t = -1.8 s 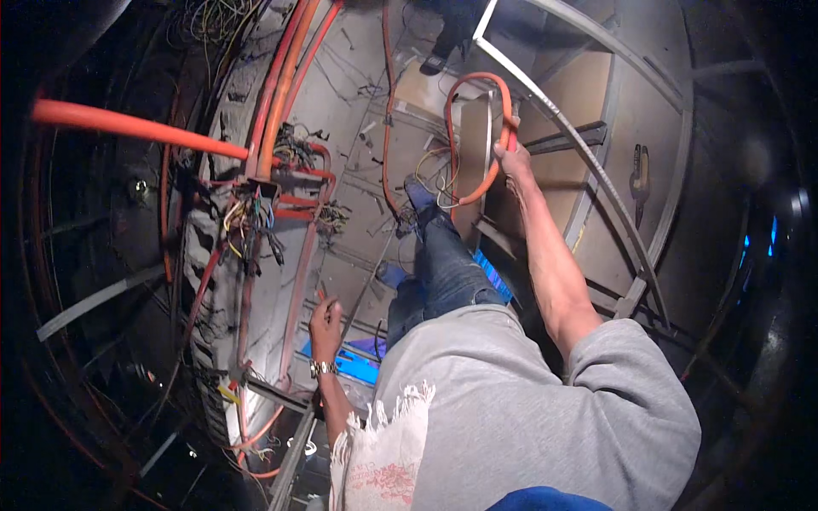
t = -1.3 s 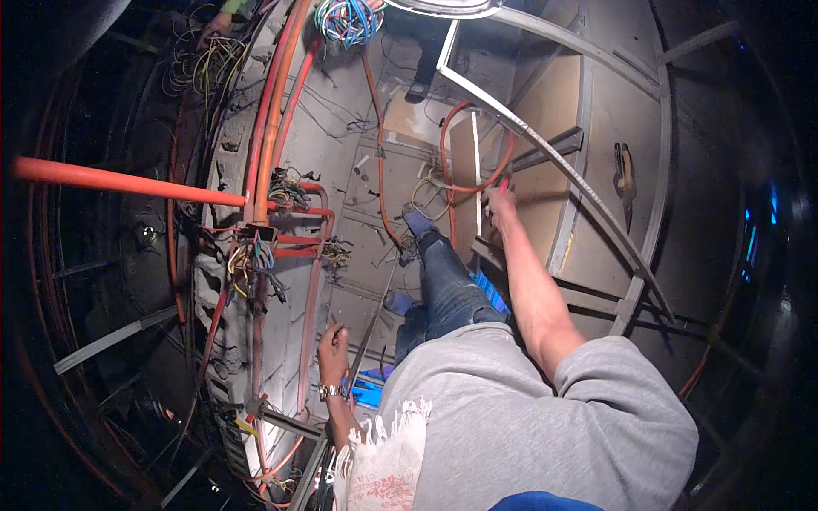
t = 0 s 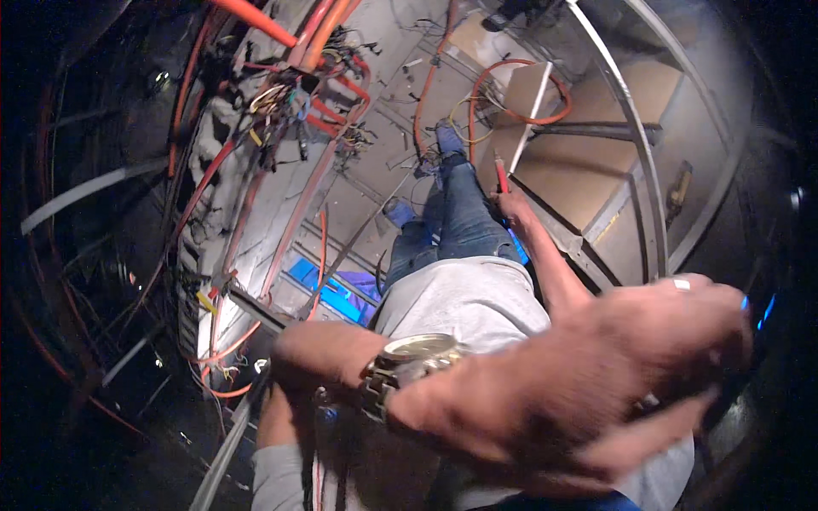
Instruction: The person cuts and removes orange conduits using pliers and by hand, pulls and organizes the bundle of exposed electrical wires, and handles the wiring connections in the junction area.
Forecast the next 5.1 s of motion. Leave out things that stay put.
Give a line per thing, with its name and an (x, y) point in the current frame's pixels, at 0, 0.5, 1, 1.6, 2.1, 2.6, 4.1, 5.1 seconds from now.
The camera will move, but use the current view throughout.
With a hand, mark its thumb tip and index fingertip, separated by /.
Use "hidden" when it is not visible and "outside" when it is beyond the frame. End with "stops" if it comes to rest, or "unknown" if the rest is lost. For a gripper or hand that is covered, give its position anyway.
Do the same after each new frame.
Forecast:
red-handled knife: (501, 176) (489, 175) (490, 177) (491, 177) (483, 174) (488, 171) (571, 158) (606, 172)
left hand: (693, 398)/(726, 348) (683, 411)/(733, 353) (522, 370)/(585, 290) (446, 261)/(455, 234) (644, 409)/(681, 352) (671, 440)/(707, 397) (216, 206)/(222, 198) (224, 199)/(230, 191)
right hand: (489, 196)/(491, 199) (481, 194)/(482, 193) (481, 192)/(483, 193) (481, 193)/(484, 193) (477, 194)/(481, 191) (480, 195)/(485, 192) (559, 184)/(561, 178) (591, 196)/(596, 193)

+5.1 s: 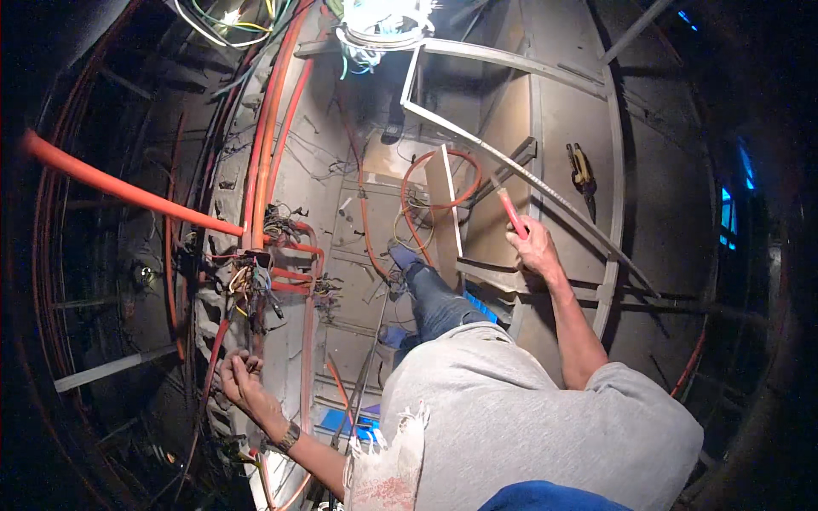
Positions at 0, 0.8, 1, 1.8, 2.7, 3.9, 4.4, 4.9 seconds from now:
red-handled knife: (510, 210) (535, 217) (534, 220) (534, 217) (541, 228) hidden hidden hidden
bundle of yellow and multicolored wires: hidden hidden hidden hidden hidden (301, 200) (345, 242) (333, 330)
left hand: (234, 359)/(237, 353) (245, 362)/(245, 354) (251, 361)/(251, 352) (263, 324)/(265, 316) (182, 321)/(173, 307) (326, 192)/(296, 178) (411, 219)/(392, 209) (396, 337)/(401, 342)
right hand: (509, 236)/(513, 230) (529, 240)/(540, 229) (530, 240)/(540, 227) (530, 241)/(541, 225) (539, 236)/(554, 223) (330, 128)/(338, 130) (392, 189)/(392, 199) (377, 278)/(370, 282)

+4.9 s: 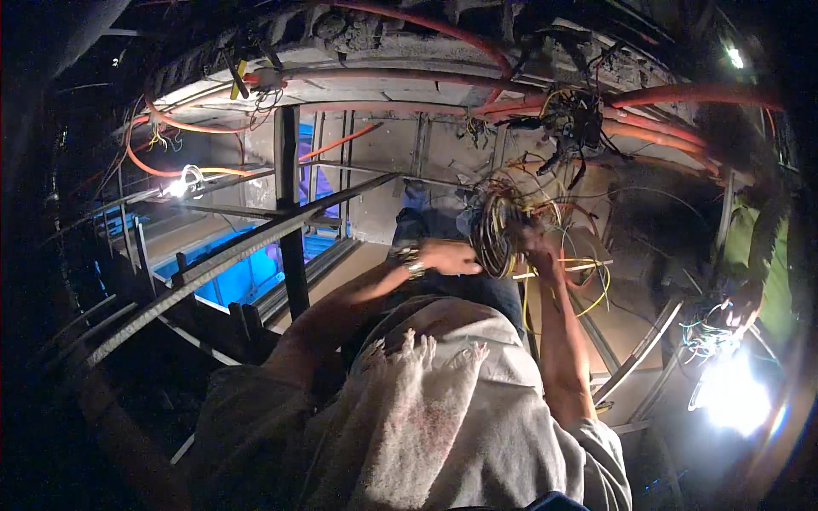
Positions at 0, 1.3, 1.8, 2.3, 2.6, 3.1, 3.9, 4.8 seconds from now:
bundle of yellow and multicolored wires: (518, 230) (433, 160) (449, 170) (451, 207) (390, 168) (400, 150) (332, 111) (349, 107)
left hand: (480, 269)/(466, 265) (377, 250)/(378, 239) (385, 227)/(390, 234) (325, 282)/(313, 272) (313, 270)/(297, 260) unknown
right hand: (533, 235)/(526, 223) (383, 189)/(386, 182) (405, 192)/(407, 186) (439, 201)/(440, 190) (382, 174)/(380, 165) (393, 190)/(391, 182) (376, 145)/(371, 143) (360, 156)/(373, 148)

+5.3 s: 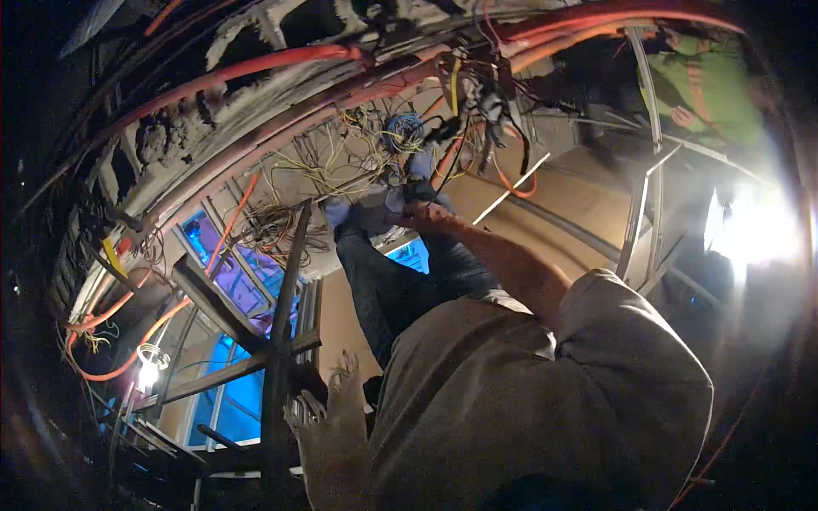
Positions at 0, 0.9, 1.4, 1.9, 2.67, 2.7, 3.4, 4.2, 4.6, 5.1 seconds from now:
thin black wire: hidden (437, 266) (444, 265) (435, 216) (414, 213) (415, 212) (412, 230) (289, 188) (420, 209) (478, 214)
left hand: (322, 338)/(298, 333) (339, 336)/(320, 324) (418, 277)/(416, 243) (380, 288)/(365, 287) (378, 289)/(364, 289) (378, 287)/(363, 290) (373, 273)/(359, 283) (231, 232)/(211, 243) (265, 225)/(247, 212) (456, 249)/(441, 227)
right hand: (409, 224)/(397, 215) (447, 265)/(437, 276) (479, 284)/(467, 301) (520, 132)/(514, 137) (477, 173)/(472, 179) (475, 162)/(468, 169) (471, 179)/(464, 184) (327, 276)/(311, 262) (481, 197)/(477, 196) (501, 208)/(495, 207)

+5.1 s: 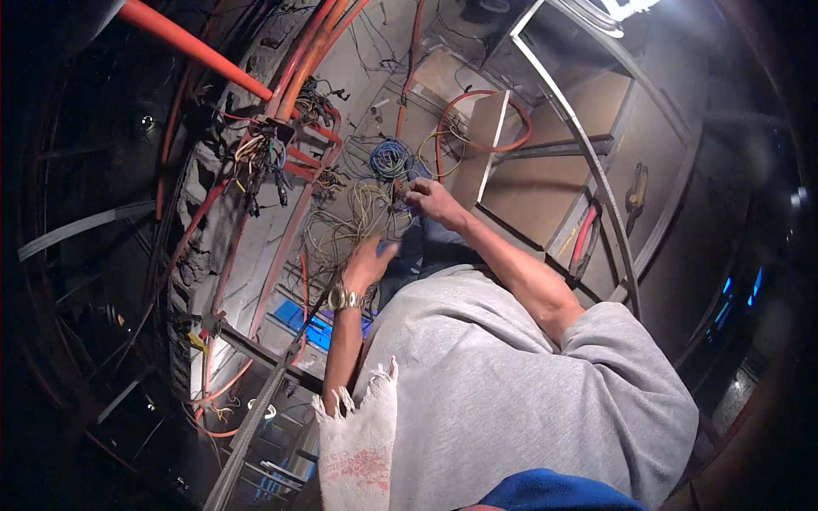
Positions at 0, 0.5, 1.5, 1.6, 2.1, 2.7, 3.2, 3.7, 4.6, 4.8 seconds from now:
left hand: (389, 249)/(375, 237) (359, 281)/(346, 272) (357, 282)/(346, 269) (354, 284)/(343, 273) (325, 304)/(315, 296) (292, 337)/(281, 333) (305, 367)/(293, 369) (307, 360)/(299, 375) stops
right hand: (407, 192)/(405, 194) (714, 463)/(708, 486) (431, 193)/(423, 166) (449, 211)/(443, 192) (543, 201)/(548, 191) (539, 209)/(540, 203) stops

